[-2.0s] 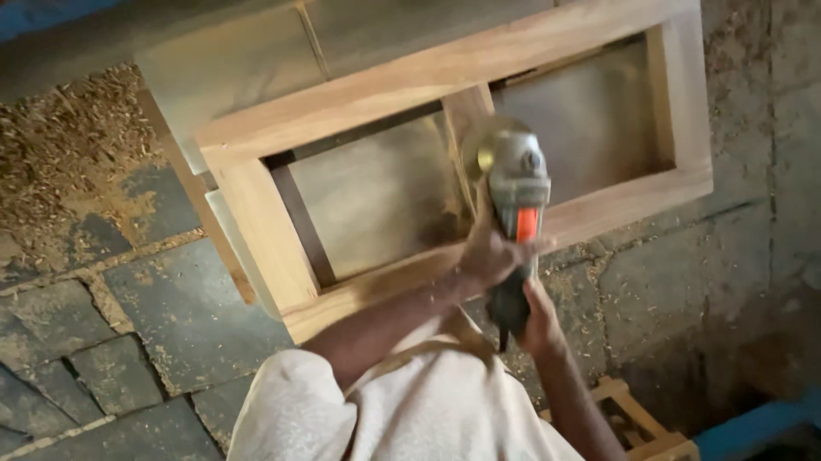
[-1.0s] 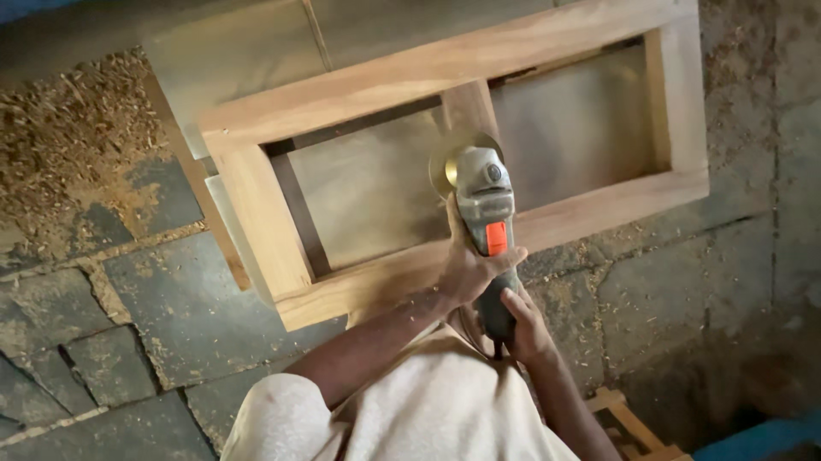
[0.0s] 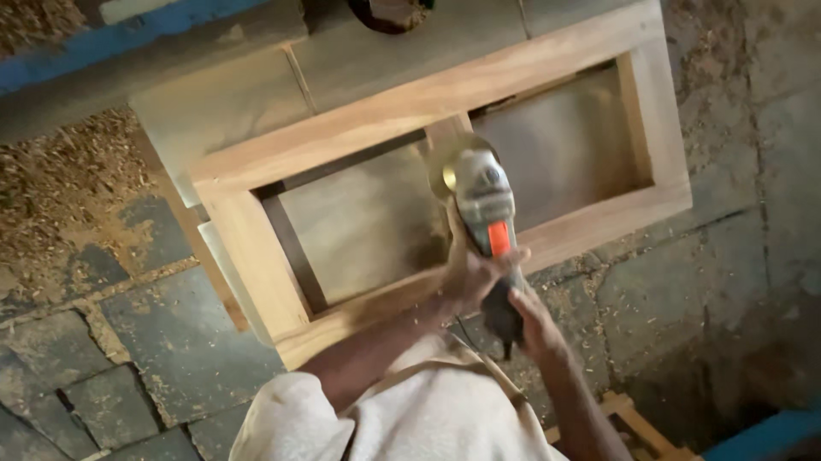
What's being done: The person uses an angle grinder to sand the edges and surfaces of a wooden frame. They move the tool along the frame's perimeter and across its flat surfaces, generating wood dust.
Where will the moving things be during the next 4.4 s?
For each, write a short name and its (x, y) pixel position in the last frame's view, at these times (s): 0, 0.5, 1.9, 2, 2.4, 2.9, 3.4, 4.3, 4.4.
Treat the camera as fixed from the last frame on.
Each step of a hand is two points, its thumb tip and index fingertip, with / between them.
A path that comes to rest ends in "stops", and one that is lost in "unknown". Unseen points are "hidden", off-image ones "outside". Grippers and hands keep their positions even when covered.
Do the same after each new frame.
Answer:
grey angle grinder with orange switch: (490, 230) (501, 180) (460, 280) (464, 258) (470, 157) (444, 192) (442, 266) (426, 304) (346, 323)
left hand: (523, 252)/(480, 201) (535, 195)/(471, 134) (481, 303)/(423, 248) (488, 277)/(433, 216) (502, 166)/(469, 112) (470, 205)/(403, 157) (468, 282)/(399, 234) (439, 342)/(398, 281) (352, 355)/(307, 303)
right hand: (516, 291)/(494, 273) (528, 241)/(502, 235) (483, 334)/(472, 312) (483, 312)/(469, 295) (488, 212)/(464, 213) (469, 252)/(453, 244) (469, 319)/(457, 299) (459, 351)/(439, 344) (389, 367)/(380, 358)

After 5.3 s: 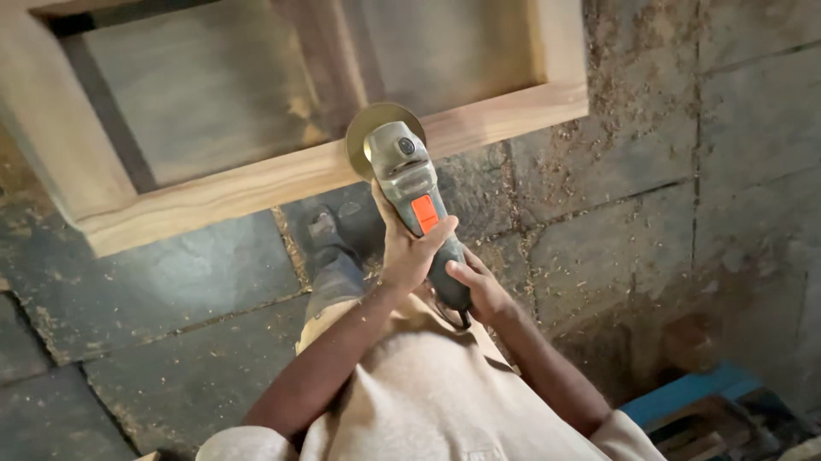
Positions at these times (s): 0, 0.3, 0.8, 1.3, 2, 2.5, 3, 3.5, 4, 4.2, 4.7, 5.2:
grey angle grinder with orange switch: (416, 206) (468, 181) (475, 180) (266, 263) (394, 231) (560, 183) (611, 205) (619, 207) (575, 196) (514, 157) (383, 87) (366, 88)
left hand: (449, 223)/(375, 180) (503, 194)/(432, 147) (506, 193)/(447, 137) (271, 285)/(217, 247) (414, 250)/(345, 195) (593, 224)/(569, 137) (381, 128)/(342, 82) (343, 16)/outside outside (71, 33)/(9, 23) (400, 111)/(381, 82) (390, 96)/(346, 55)
right hand: (451, 262)/(439, 241) (496, 239)/(477, 227) (500, 237)/(475, 235) (323, 302)/(315, 287) (433, 282)/(418, 267) (547, 246)/(530, 223) (591, 258)/(579, 222) (597, 267)/(586, 229) (546, 260)/(545, 220) (502, 225)/(488, 186) (409, 148)/(393, 118) (398, 132)/(379, 111)

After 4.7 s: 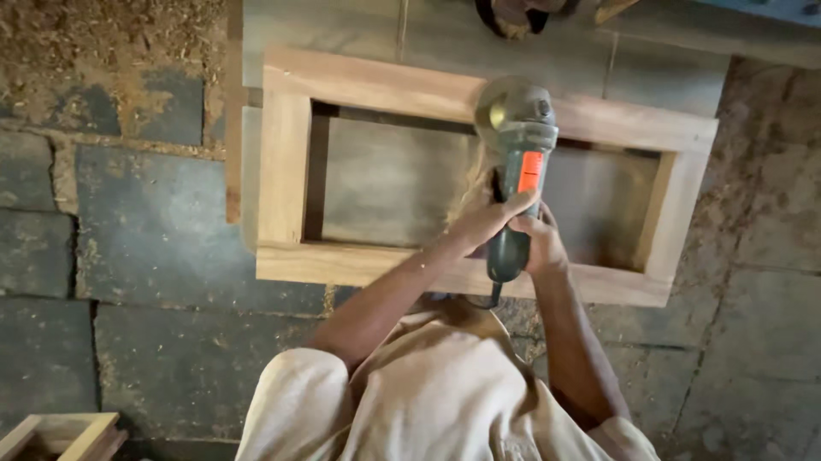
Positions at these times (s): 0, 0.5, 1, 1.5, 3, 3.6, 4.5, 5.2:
grey angle grinder with orange switch: (520, 173) (508, 169) (365, 144) (271, 156) (666, 156) (664, 165) (599, 126) (536, 113)
left hand: (536, 192)/(519, 170) (536, 180)/(505, 144) (378, 149)/(363, 131) (284, 161)/(274, 143) (700, 173)/(673, 147) (701, 175)/(671, 147) (632, 131)/(603, 109) (572, 115)/(540, 94)
right hand: (516, 221)/(510, 196) (517, 207)/(501, 188) (383, 181)/(379, 164) (307, 204)/(311, 183) (663, 205)/(624, 199) (661, 209)/(620, 206) (605, 170)/(571, 168) (550, 156)/(522, 156)

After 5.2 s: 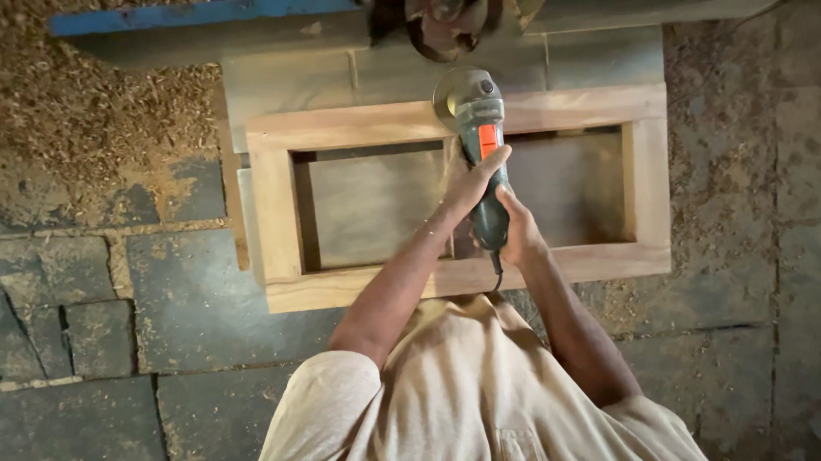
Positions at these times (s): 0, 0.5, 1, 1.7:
grey angle grinder with orange switch: (481, 151) (456, 150) (393, 162) (358, 195)
left hand: (508, 148)/(482, 134) (477, 151)/(450, 138) (411, 161)/(394, 147) (377, 201)/(358, 184)
right hand: (502, 186)/(481, 190) (475, 186)/(460, 180) (417, 198)/(405, 190) (389, 237)/(384, 218)

